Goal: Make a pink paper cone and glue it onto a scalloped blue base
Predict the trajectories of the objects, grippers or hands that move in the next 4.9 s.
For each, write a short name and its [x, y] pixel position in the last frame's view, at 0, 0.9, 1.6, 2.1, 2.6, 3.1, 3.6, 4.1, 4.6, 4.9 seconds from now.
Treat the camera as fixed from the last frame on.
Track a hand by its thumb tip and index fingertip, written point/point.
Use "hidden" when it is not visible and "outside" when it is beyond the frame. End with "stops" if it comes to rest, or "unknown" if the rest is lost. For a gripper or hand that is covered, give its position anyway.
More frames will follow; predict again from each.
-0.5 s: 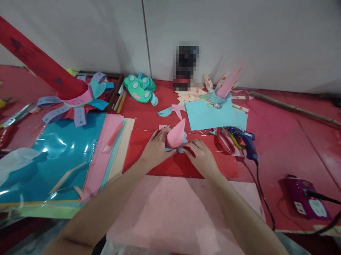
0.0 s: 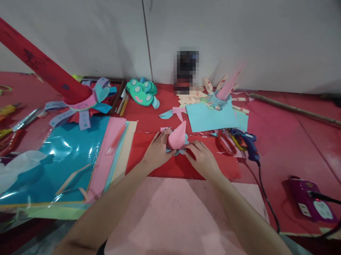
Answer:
pink paper cone on scalloped blue base: [177, 139] [176, 139] [176, 137] [176, 138] [178, 139] [183, 146] [178, 146] [181, 154] [181, 153] [179, 158]
left hand: [174, 149]/[172, 130] [174, 149]/[173, 130] [173, 149]/[172, 130] [173, 149]/[172, 129] [174, 147]/[174, 130] [181, 152]/[177, 128] [170, 136]/[168, 143] [171, 136]/[167, 145] [174, 141]/[166, 147] [174, 143]/[170, 147]
right hand: [185, 150]/[183, 150] [182, 150]/[183, 149] [180, 148]/[185, 151] [185, 146]/[189, 150] [186, 146]/[187, 135] [187, 151]/[187, 137] [189, 155]/[191, 135] [192, 143]/[191, 147] [191, 142]/[190, 145] [187, 145]/[189, 151]

